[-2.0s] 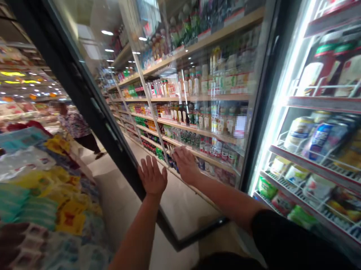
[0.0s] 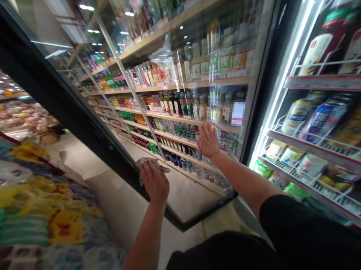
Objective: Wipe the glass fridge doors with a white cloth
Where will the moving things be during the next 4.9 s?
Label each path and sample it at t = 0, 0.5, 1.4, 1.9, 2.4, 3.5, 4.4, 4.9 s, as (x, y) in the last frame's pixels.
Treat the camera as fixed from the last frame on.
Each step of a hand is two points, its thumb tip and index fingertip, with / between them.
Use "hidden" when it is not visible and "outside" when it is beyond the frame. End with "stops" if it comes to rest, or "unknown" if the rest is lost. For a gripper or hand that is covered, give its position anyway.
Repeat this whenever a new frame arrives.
white cloth: (150, 165) (150, 166) (147, 161) (166, 164) (178, 165) (195, 162) (180, 133) (192, 129)
black-framed glass fridge door: (164, 101) (164, 101) (163, 99) (162, 97) (163, 95) (163, 97) (162, 92) (163, 91)
left hand: (162, 173)/(153, 164) (163, 172)/(153, 163) (157, 167)/(149, 155) (173, 168)/(172, 157) (183, 171)/(186, 160) (197, 169)/(202, 160) (189, 140)/(195, 127) (196, 134)/(204, 122)
right hand: (197, 140)/(196, 127) (197, 140)/(197, 127) (196, 140)/(195, 128) (197, 140)/(196, 127) (197, 140)/(196, 128) (206, 139)/(197, 132) (200, 141)/(194, 133) (201, 141)/(196, 134)

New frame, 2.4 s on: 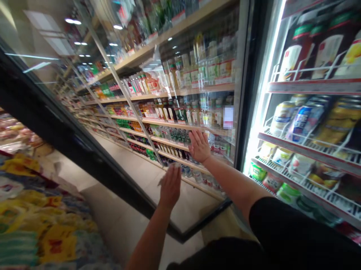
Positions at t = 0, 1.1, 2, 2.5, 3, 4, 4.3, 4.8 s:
white cloth: (170, 172) (188, 168) (170, 141) (182, 135) (174, 152) (158, 170) (149, 174) (160, 171)
left hand: (176, 178)/(178, 167) (190, 175)/(196, 165) (180, 146)/(184, 134) (186, 141)/(193, 129) (179, 156)/(186, 145) (163, 174)/(161, 164) (160, 178)/(154, 168) (170, 177)/(170, 166)
right hand: (189, 146)/(187, 134) (198, 144)/(189, 138) (193, 147)/(186, 139) stops

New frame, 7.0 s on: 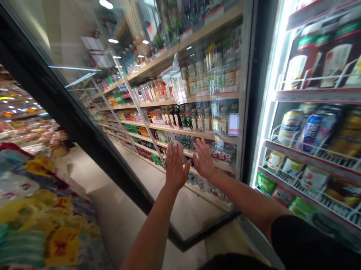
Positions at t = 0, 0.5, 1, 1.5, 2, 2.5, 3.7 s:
white cloth: (175, 149) (183, 162) (199, 161) (214, 150) (228, 149) (232, 143) (228, 139)
black-framed glass fridge door: (164, 113) (159, 113) (157, 115) (157, 114) (157, 114) (156, 111) (165, 116)
left hand: (189, 160)/(180, 145) (158, 168)/(151, 157) (161, 169)/(151, 158) (161, 168)/(151, 159) (161, 168)/(151, 159) (161, 169)/(152, 160) (163, 172)/(150, 160)
right hand: (194, 156)/(193, 143) (186, 170)/(179, 161) (198, 167)/(194, 154) (208, 152)/(218, 141) (223, 148)/(234, 138) (229, 141)/(239, 134) (224, 144)/(228, 133)

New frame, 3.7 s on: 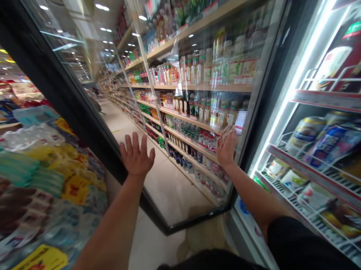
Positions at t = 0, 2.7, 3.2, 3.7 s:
white cloth: (227, 135) hidden hidden (220, 84)
black-framed glass fridge door: (166, 97) hidden hidden (155, 97)

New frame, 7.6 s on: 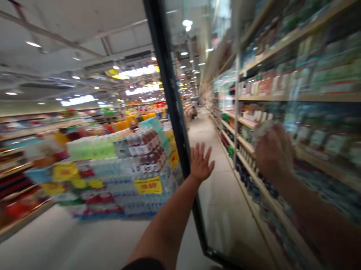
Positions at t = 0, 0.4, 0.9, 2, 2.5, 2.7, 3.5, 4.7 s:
white cloth: (263, 133) (260, 126) (254, 140) (292, 111) (281, 128) (268, 136) (272, 148) (299, 134)
black-framed glass fridge door: (251, 116) (246, 109) (232, 106) (231, 101) (237, 108) (235, 110) (241, 106) (240, 108)
left hand: (213, 161)/(210, 147) (212, 156)/(209, 145) (211, 155)/(209, 144) (212, 154)/(209, 144) (212, 156)/(210, 144) (212, 156)/(209, 144) (213, 155)/(210, 143) (214, 153)/(211, 142)
right hand: (251, 147)/(248, 137) (258, 142)/(253, 127) (258, 150)/(249, 141) (283, 130)/(279, 114) (275, 145)/(267, 132) (271, 149)/(261, 138) (273, 159)/(263, 149) (291, 150)/(285, 136)

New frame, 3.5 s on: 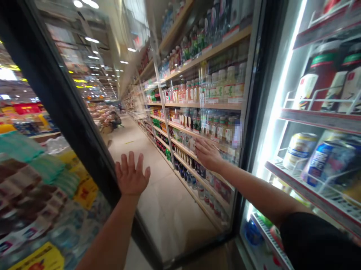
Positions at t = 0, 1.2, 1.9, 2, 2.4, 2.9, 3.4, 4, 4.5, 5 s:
white cloth: (195, 144) (206, 131) (178, 143) (184, 132) (180, 142) (195, 140) (207, 144) (209, 145) (194, 151) (194, 155)
black-framed glass fridge door: (166, 113) (166, 114) (166, 115) (166, 115) (166, 115) (167, 116) (168, 120) (168, 115) (166, 113) (166, 112)
right hand: (197, 152)/(190, 147) (205, 143)/(200, 134) (182, 153)/(174, 146) (184, 146)/(178, 137) (183, 153)/(176, 146) (197, 151)/(191, 143) (207, 155)/(201, 149) (207, 158)/(202, 152) (194, 159)/(189, 153) (193, 163)/(190, 156)

